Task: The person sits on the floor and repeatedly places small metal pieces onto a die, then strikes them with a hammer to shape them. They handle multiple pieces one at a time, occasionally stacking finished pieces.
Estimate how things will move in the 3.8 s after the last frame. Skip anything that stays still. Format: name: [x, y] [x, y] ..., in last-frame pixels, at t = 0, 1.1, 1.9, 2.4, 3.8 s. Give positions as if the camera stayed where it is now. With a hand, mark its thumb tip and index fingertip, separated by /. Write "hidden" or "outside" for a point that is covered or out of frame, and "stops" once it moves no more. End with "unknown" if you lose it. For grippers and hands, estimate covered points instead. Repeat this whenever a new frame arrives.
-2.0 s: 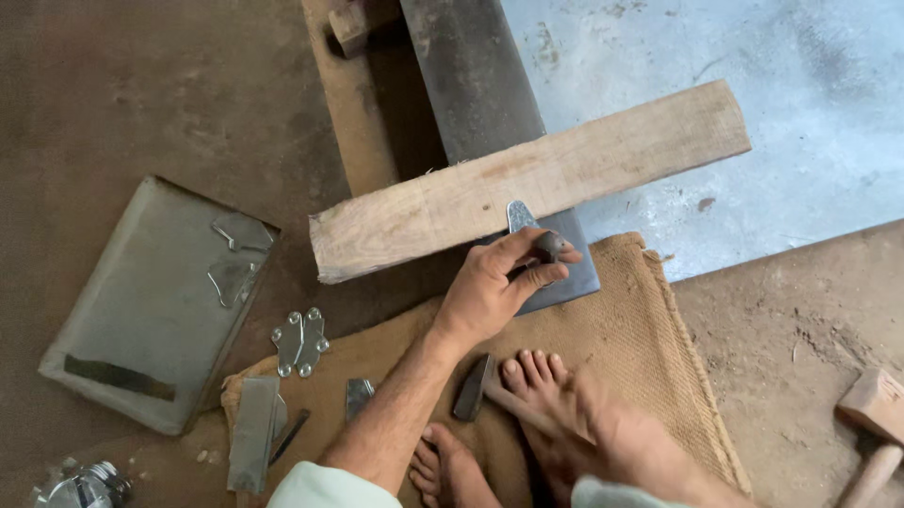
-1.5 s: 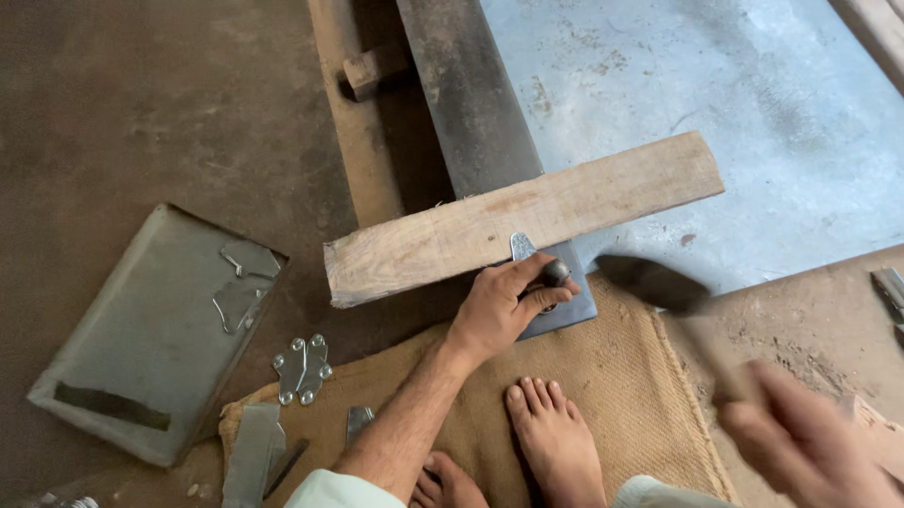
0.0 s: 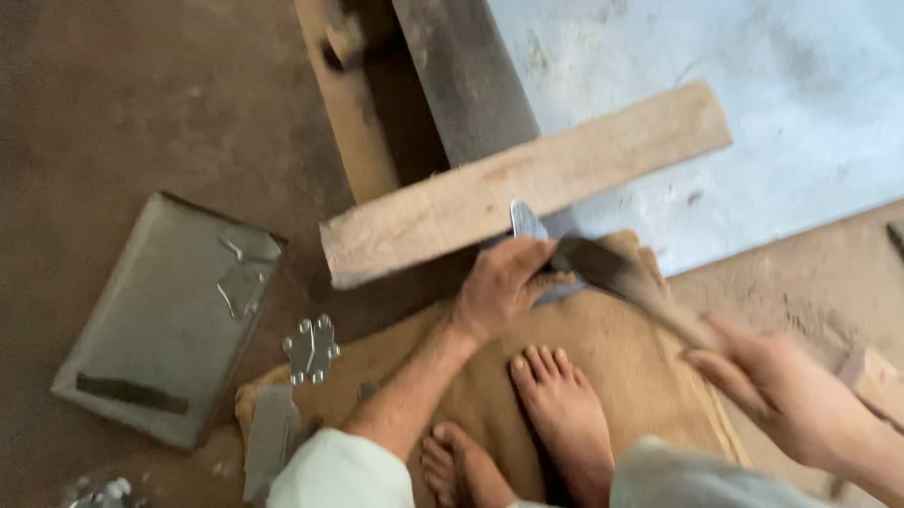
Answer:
wooden-handled hammer: [657, 306] [645, 308] [603, 309] [642, 316] [522, 403]
dark steel punch: [554, 261] [514, 218] [523, 219] [550, 260] [489, 238]
oblong sheet-metal piece: [527, 224] [538, 252] [534, 249] [527, 224] [530, 234]
left hand: [567, 265]/[559, 239] [526, 221]/[526, 213] [535, 223]/[535, 209] [561, 268]/[552, 247] [518, 229]/[504, 231]
right hand: [709, 373]/[705, 373] [669, 356]/[684, 385] [667, 383]/[672, 397] [694, 390]/[701, 390] [548, 252]/[557, 243]

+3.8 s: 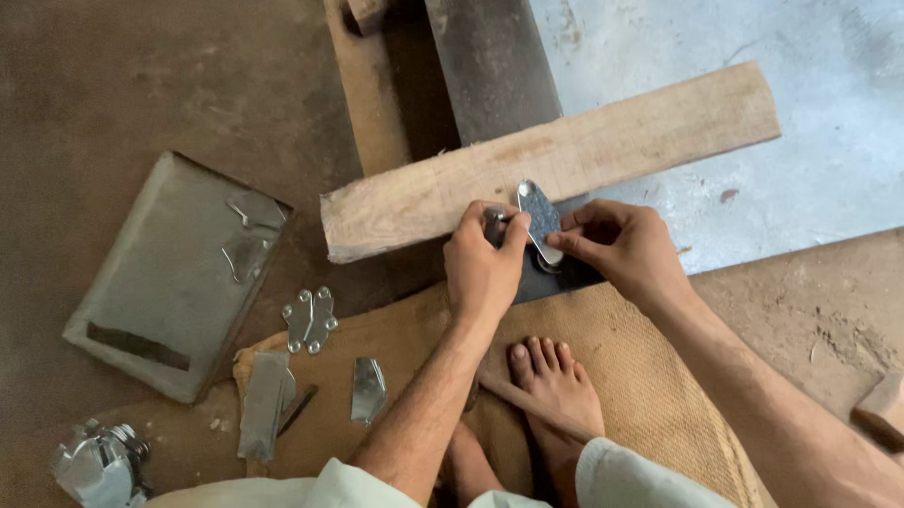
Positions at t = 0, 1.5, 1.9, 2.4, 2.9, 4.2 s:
wooden-handled hammer: [514, 397] [514, 397] [628, 400] [692, 266] [755, 210] [648, 310]
dark steel punch: [494, 223] [546, 220] [556, 228] [558, 239] [545, 227] [516, 203]
oblong sheet-metal piece: [538, 222] [536, 230] [528, 208] [529, 206] [531, 209] [537, 250]
left hand: [525, 216]/[510, 216] [563, 243]/[563, 223] [568, 251]/[571, 226] [574, 257]/[569, 232] [565, 246]/[558, 229] [531, 213]/[530, 202]
right hand: [556, 242]/[567, 234] [570, 321]/[593, 304] [675, 456]/[681, 440] [729, 370]/[736, 362] [701, 350]/[697, 346] [682, 380]/[696, 395]

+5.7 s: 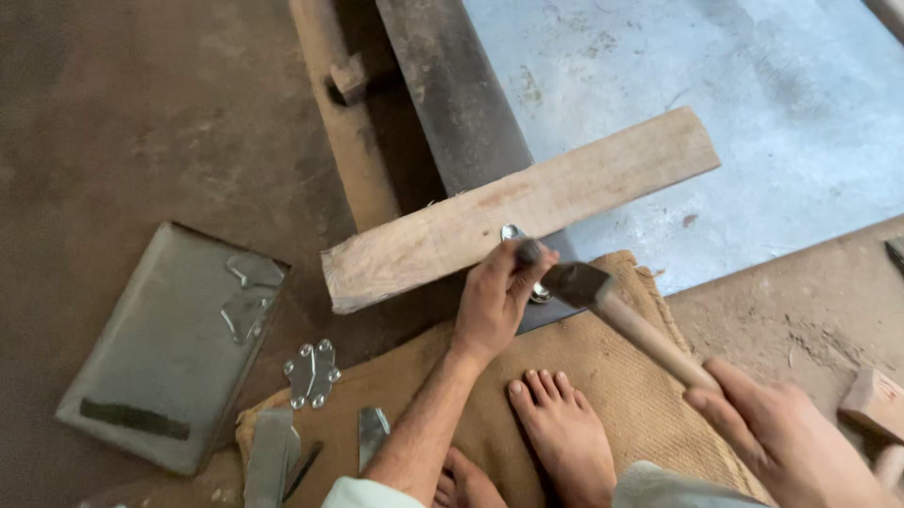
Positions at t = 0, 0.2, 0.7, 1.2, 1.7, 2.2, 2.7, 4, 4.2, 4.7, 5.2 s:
wooden-handled hammer: [636, 329] [599, 325] [677, 362] [649, 380] stops
dark steel punch: [530, 257] [517, 244] [501, 236] [354, 378] [263, 353] [197, 335] [207, 295] [392, 412] [412, 431] [254, 328] [208, 308]
oblong sheet-metal piece: [520, 247] [531, 272] [533, 261] [396, 335] [303, 376] [310, 371] stops
triangular sheet-metal piece: [243, 316] [243, 316] [243, 316] [243, 316] [243, 316] [243, 316] [242, 302] [501, 418] [525, 422] [536, 406] [559, 404]
left hand: [542, 265]/[538, 251] [533, 246]/[533, 241] [546, 247]/[526, 215] [382, 356]/[375, 345] [296, 376]/[268, 383] [219, 327]/[199, 323] [253, 299]/[213, 275] [436, 422]/[415, 386] [477, 440]/[457, 397] [297, 320]/[285, 315] [225, 315]/[210, 300]
right hand: [696, 401]/[711, 403] [632, 381]/[654, 379] [539, 414]/[530, 386] [503, 421]/[494, 394] [403, 452]/[391, 463] [477, 425]/[464, 380] [469, 365]/[465, 350] [520, 404]/[493, 368] [534, 430]/[493, 386] [535, 422]/[514, 382] [554, 419]/[526, 384]

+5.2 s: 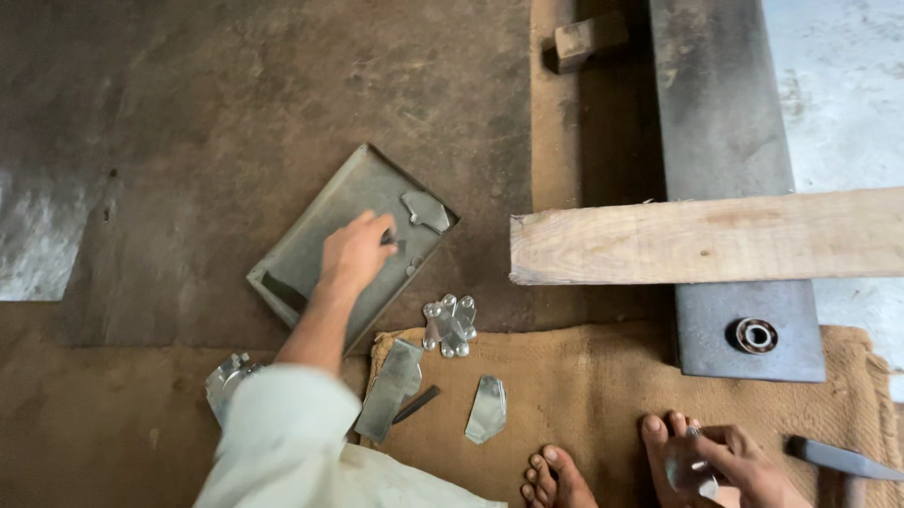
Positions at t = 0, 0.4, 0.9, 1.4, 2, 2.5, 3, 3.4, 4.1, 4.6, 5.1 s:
dark steel punch: [387, 237] [462, 308] [601, 440] [562, 421] [538, 424] [514, 427] stops
triangular sheet-metal piece: [689, 467] [655, 456] [660, 466] [671, 446] [657, 442] [650, 451] [636, 436] [648, 421] [636, 432] [648, 440] [661, 447]
triangular sheet-metal pieces: [395, 246] [609, 468] [646, 467] [582, 419] [606, 399] [654, 435] [627, 418] [594, 405] [570, 382] stops
left hand: [398, 249]/[391, 231] [565, 457]/[576, 462] [606, 443]/[625, 432] [585, 427]/[560, 408] [592, 418]/[583, 408] [646, 453]/[634, 411] [628, 428]/[628, 404] [582, 392]/[579, 378] [625, 419]/[626, 398] [655, 431]/[655, 401] [658, 439]/[662, 410]
right hand: [683, 482]/[662, 431] [656, 488]/[634, 432] [653, 506]/[649, 426] [662, 477]/[667, 421] [678, 433]/[659, 429] [668, 445]/[656, 423] [668, 440]/[650, 419] [679, 428]/[660, 413] [667, 431]/[657, 409] [655, 489]/[647, 406] [677, 504]/[663, 421]

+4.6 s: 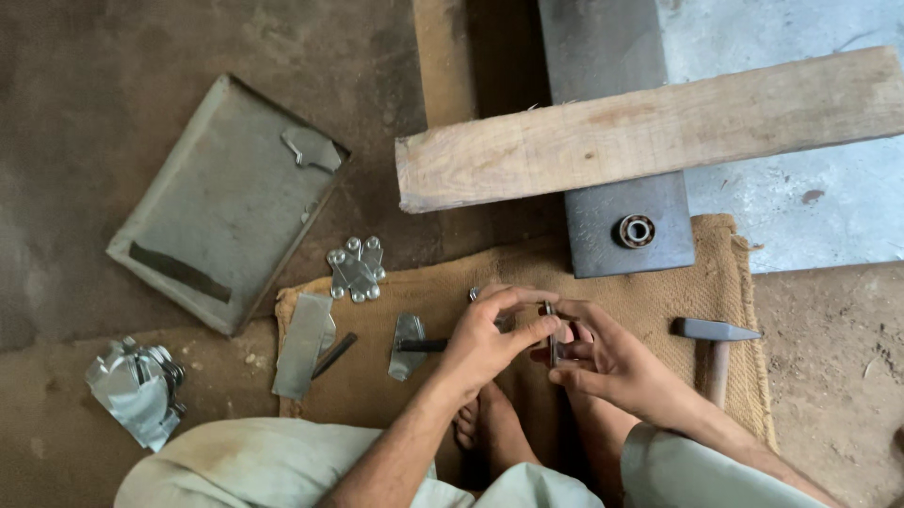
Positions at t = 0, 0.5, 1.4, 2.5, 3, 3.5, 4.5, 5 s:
dark steel punch: [422, 346] [422, 346] [422, 346] [557, 282] [595, 192] [587, 193] [699, 155] [686, 194]
triangular sheet-metal piece: [551, 336] [560, 339] [568, 318] [738, 209] [642, 183] [629, 189] [641, 210] [658, 180]
left hand: [553, 325]/[551, 299] [553, 331]/[558, 306] [546, 319]/[543, 291] [578, 289]/[554, 260] [626, 184]/[599, 185] [612, 186]/[590, 194] [662, 174]/[665, 152] [671, 224]/[676, 193]
right hand: [557, 377]/[547, 306] [575, 385]/[562, 316] [600, 328]/[589, 313] [766, 231]/[772, 225] [669, 191]/[676, 183] [653, 195]/[677, 185] [653, 206]/[674, 198] [693, 383]/[737, 367]

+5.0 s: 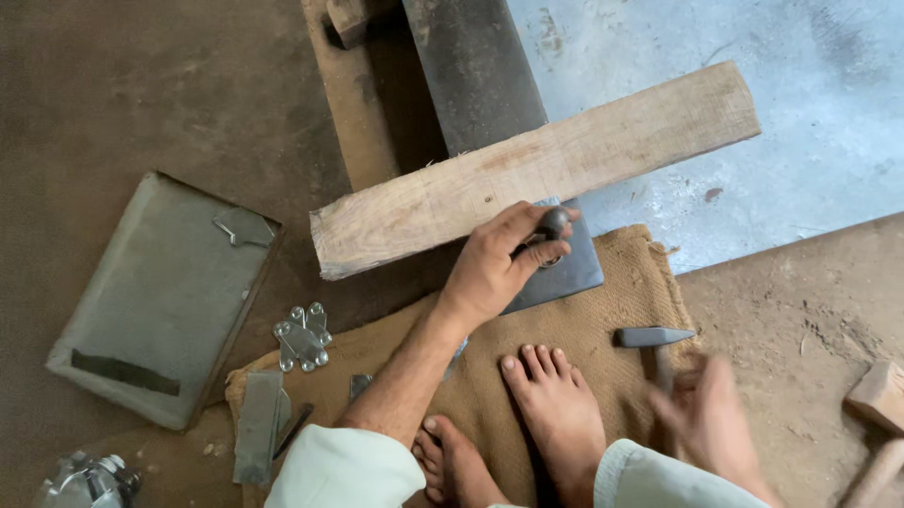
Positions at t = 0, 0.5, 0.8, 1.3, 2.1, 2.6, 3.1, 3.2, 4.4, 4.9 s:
wooden-handled hammer: [661, 373] [793, 422] [680, 221] [758, 237] [652, 314] [690, 258] [659, 319] [597, 300] [647, 296] [673, 390]
dark steel punch: [554, 229] [551, 226] [532, 213] [533, 210] [504, 196] [524, 206] [515, 202] [513, 200] [548, 230] [458, 259]
triangular sheet-metal piece: [547, 212] [547, 206] [543, 247] [543, 248] [539, 241] [540, 244] [537, 243] [535, 234] [546, 208] [402, 297]
left hand: [566, 251]/[565, 221] [566, 249]/[564, 226] [560, 235]/[554, 216] [557, 236]/[551, 217] [513, 194]/[521, 185] [536, 217]/[540, 205] [538, 214]/[540, 205] [531, 204]/[532, 196] [558, 238]/[551, 218] [467, 260]/[460, 252]
right hand: [647, 388]/[684, 365] [515, 396]/[531, 380] [652, 337]/[669, 342] [741, 340]/[733, 354] [655, 357]/[676, 368] [605, 372]/[601, 338] [674, 378]/[684, 383] [645, 373]/[662, 386] [677, 361]/[683, 361] [533, 401]/[515, 358]

